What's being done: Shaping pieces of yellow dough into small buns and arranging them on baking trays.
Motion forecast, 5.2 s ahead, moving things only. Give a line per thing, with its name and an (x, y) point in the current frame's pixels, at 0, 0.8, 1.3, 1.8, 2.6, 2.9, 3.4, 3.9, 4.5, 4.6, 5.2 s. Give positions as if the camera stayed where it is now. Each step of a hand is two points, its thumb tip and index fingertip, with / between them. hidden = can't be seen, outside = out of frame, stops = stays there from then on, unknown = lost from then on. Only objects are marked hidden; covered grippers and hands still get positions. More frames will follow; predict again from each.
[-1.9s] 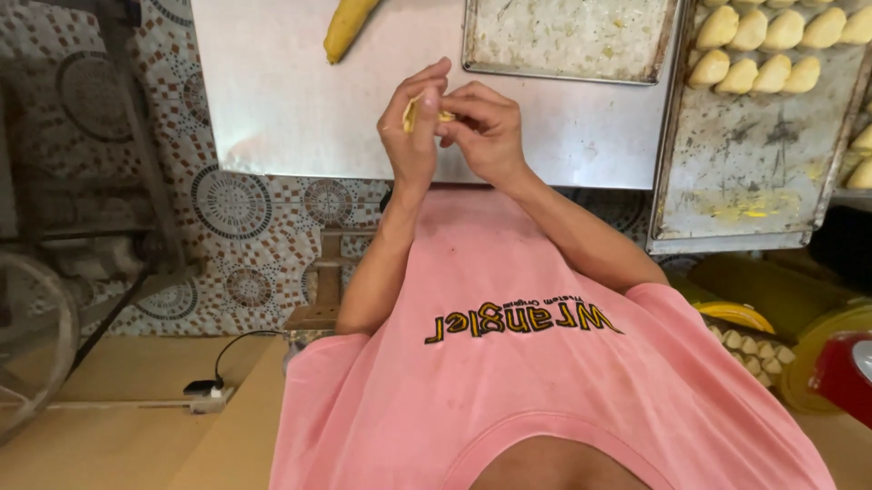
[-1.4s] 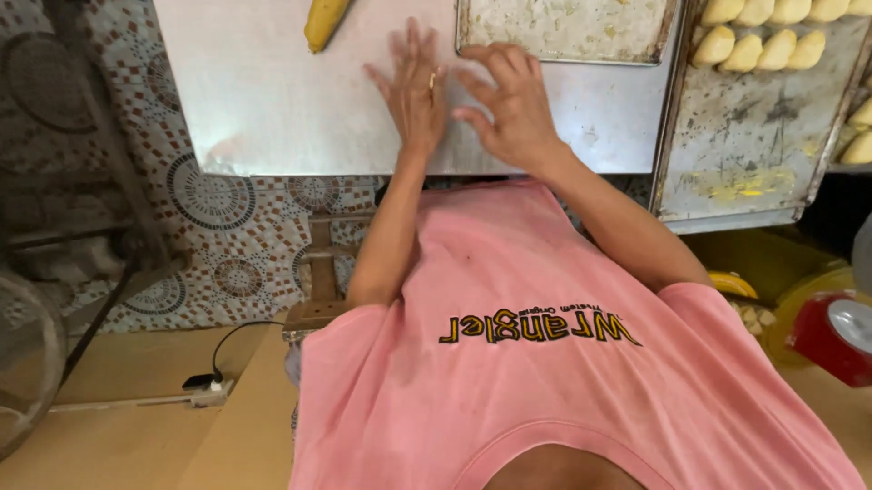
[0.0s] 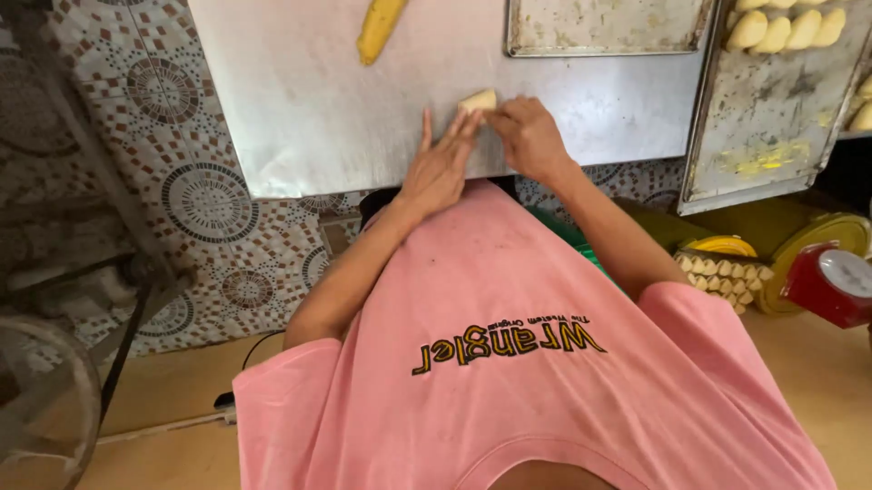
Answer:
log of yellow filling: (380, 26) outside (445, 103) (377, 57) (387, 109) (413, 98) (420, 79) (427, 60) stops
filled dough bun: (478, 102) (560, 133) hidden hidden (864, 27) stops
pale dough piece for a bun: hidden hidden hidden hidden hidden hidden hidden outside (513, 130) (499, 120) (600, 137)
lump of yellow filling: hidden hidden hidden hidden hidden hidden (726, 57) (698, 73) (554, 133) (542, 115) (593, 143)
left hand: (459, 170)/(479, 138) outside (485, 118)/(466, 77) (427, 2)/outside (424, 111)/(421, 96) (442, 79)/(422, 49) outside outside (512, 118)/(507, 121) (498, 108)/(495, 116) (592, 146)/(587, 127)
right hand: (494, 126)/(483, 120) (537, 148)/(547, 126) unknown

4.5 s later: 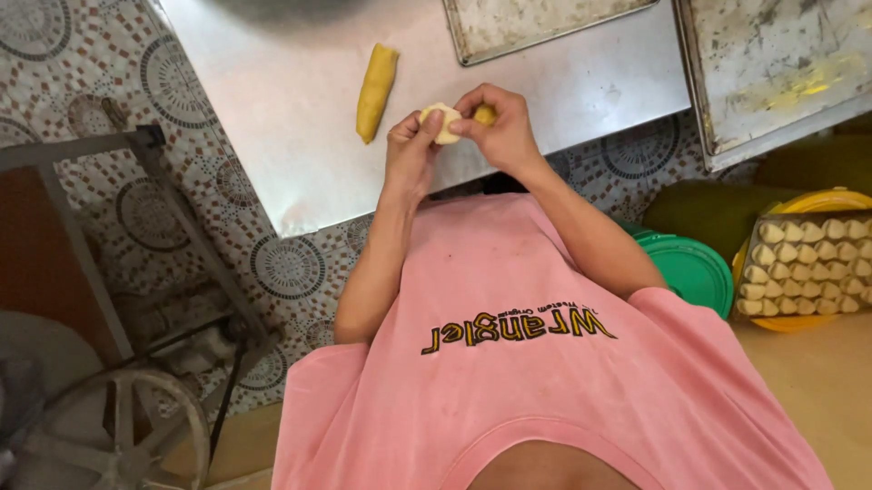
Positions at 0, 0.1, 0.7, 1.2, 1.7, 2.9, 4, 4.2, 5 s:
pale dough piece for a bun: (440, 122) (435, 119) (514, 105) (497, 85) (494, 100) (455, 113) (437, 120) (438, 123) (451, 124)
lump of yellow filling: (484, 116) (478, 104) (518, 114) (499, 93) (497, 106) hidden hidden hidden hidden
left hand: (442, 113)/(443, 118) (433, 109)/(437, 118) (517, 116)/(506, 101) (489, 91)/(488, 65) (477, 80)/(502, 61) (478, 105)/(421, 81) (389, 158)/(390, 125) (425, 148)/(432, 103) (362, 128)/(364, 107)
right hand: (453, 123)/(459, 109) (463, 123)/(465, 95) (517, 125)/(510, 93) (498, 103)/(503, 60) (490, 116)/(490, 86) (497, 138)/(493, 85) (396, 88)/(403, 69) (443, 105)/(442, 108) (446, 138)/(448, 103)

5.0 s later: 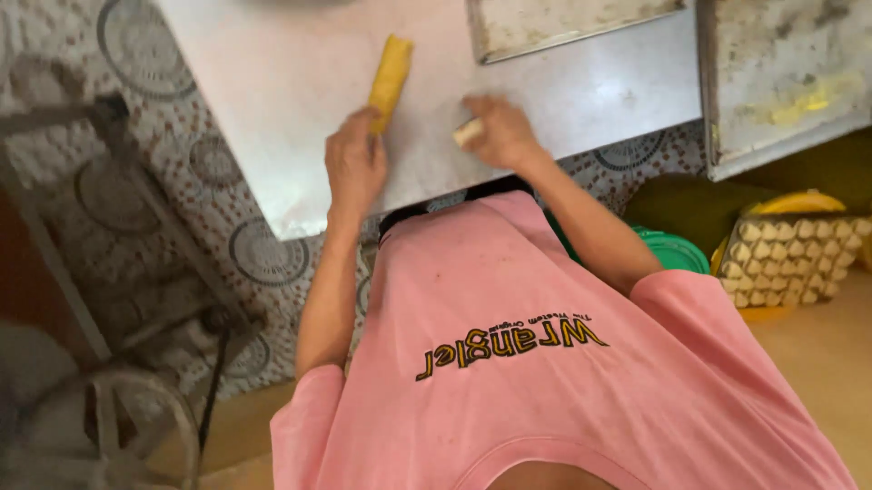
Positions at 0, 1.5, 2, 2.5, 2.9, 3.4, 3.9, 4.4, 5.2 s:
log of yellow filling: (388, 84) (414, 134) (431, 122) (441, 105) (367, 60) stops
pale dough piece for a bun: (467, 132) (743, 14) stops
lump of yellow filling: hidden hidden hidden hidden (485, 84) (493, 80) (502, 75) (647, 86) outside
left hand: (377, 137)/(381, 115) (457, 151)/(441, 103) (466, 134)/(461, 103) (462, 116)/(452, 92) (445, 73)/(438, 32) (406, 87)/(425, 52) outside outside outside
right hand: (461, 145)/(464, 108) (557, 96)/(569, 70) (452, 123)/(451, 93) (470, 88)/(467, 69) (476, 101)/(487, 64) (381, 203)/(370, 103) (484, 82)/(485, 35) (834, 141)/(843, 162) outside

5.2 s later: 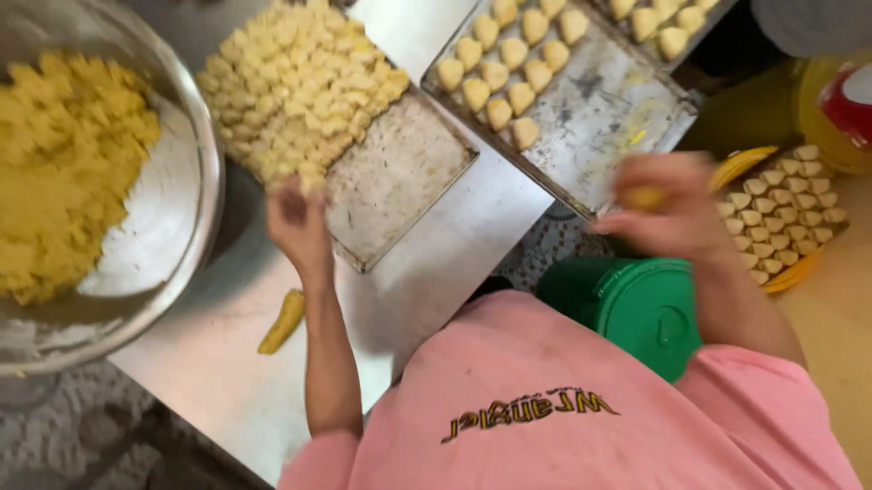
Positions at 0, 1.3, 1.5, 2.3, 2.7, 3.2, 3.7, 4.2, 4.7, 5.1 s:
lump of yellow filling: (643, 197) (490, 257) (476, 269) (418, 317) (435, 303) (389, 306) (373, 352) hidden hidden hidden
pale dough piece for a bun: (308, 184) (459, 261) (464, 267) (422, 312) (430, 299) (387, 308) (369, 349) (381, 337) (390, 329) (405, 338)
left hand: (319, 190)/(294, 182) (456, 265)/(458, 261) (477, 279)/(464, 259) (414, 313)/(410, 303) (431, 303)/(425, 288) (403, 314)/(389, 289) (344, 348)/(359, 326) (375, 327)/(375, 316) (367, 321)/(379, 305) (452, 339)/(369, 296)
right hand: (592, 231)/(606, 206) (486, 272)/(483, 240) (465, 286)/(464, 264) (421, 337)/(419, 299) (432, 311)/(421, 289) (393, 303)/(386, 290) (380, 367)/(360, 334) (395, 338)/(380, 319) (392, 335)/(381, 317) (404, 334)/(397, 317)

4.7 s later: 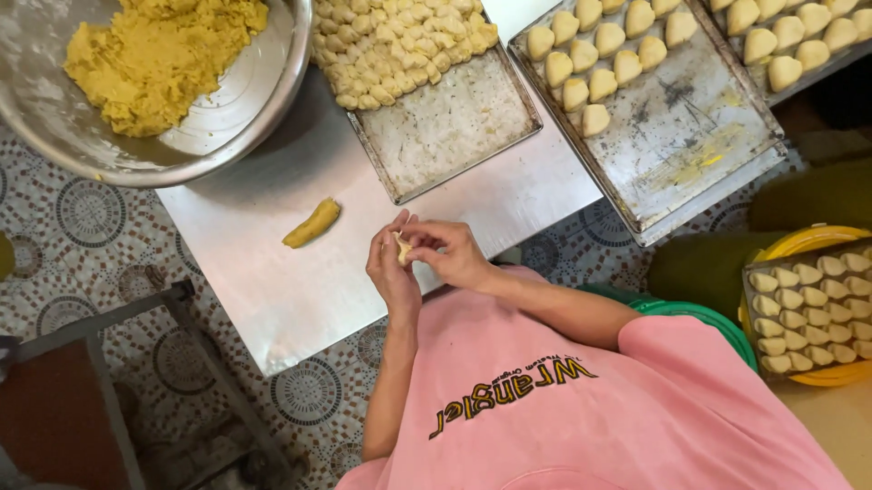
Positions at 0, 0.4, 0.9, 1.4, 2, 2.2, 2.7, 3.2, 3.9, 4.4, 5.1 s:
pale dough piece for a bun: (403, 249) (413, 263) (408, 258) (432, 254) (458, 250) (445, 257) (386, 260) (320, 227) (381, 258) (377, 265) (371, 276)
left hand: (385, 233)/(401, 226) (456, 279)/(395, 210) (436, 256)/(426, 237) (433, 245)/(438, 237) (444, 231)/(453, 231) (428, 242)/(438, 241) (366, 250)/(360, 236) (316, 216)/(316, 202) (422, 279)/(387, 261) (310, 343)/(289, 333) (410, 317)/(412, 299)
right hand: (403, 255)/(399, 234) (414, 261)/(413, 245) (407, 270)/(407, 263) (433, 260)/(429, 236) (522, 258)/(521, 237) (514, 263)/(513, 243) (511, 273)/(509, 254) (513, 279)/(506, 259) (412, 286)/(395, 252) (331, 289)/(338, 249) (353, 262)/(349, 237)

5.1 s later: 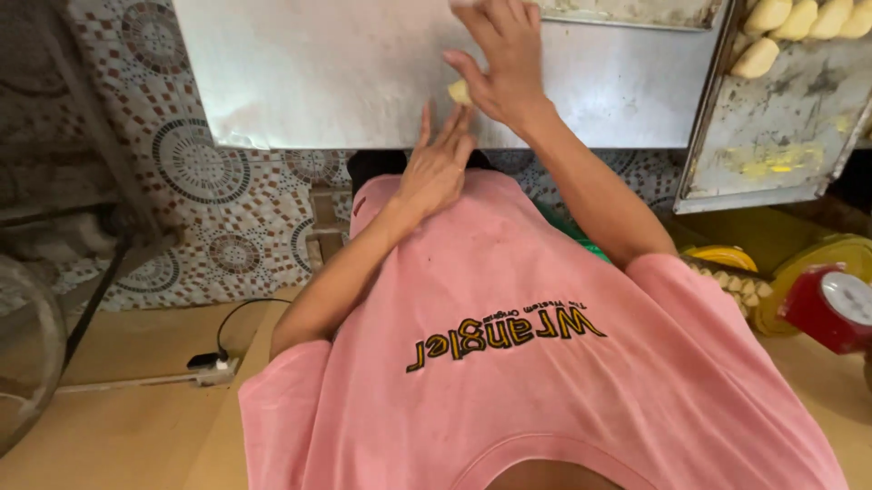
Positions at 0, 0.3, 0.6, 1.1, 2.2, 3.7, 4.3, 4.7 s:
log of yellow filling: outside outside outside (421, 22) (503, 24) outside stops
pale dough piece for a bun: (461, 91) (474, 91) (507, 108) (762, 69) (802, 50) stops
lump of yellow filling: hidden hidden hidden hidden (699, 71) (641, 75) (616, 26) outside
left hand: (452, 162)/(466, 143) (352, 60)/(367, 29) outside outside (517, 42)/(521, 13) outside outside outside
right hand: (447, 58)/(458, 15) (462, 98)/(472, 43) (500, 120)/(520, 100) (753, 75)/(778, 60) (682, 77)/(690, 55) (613, 62)/(621, 56) outside outside

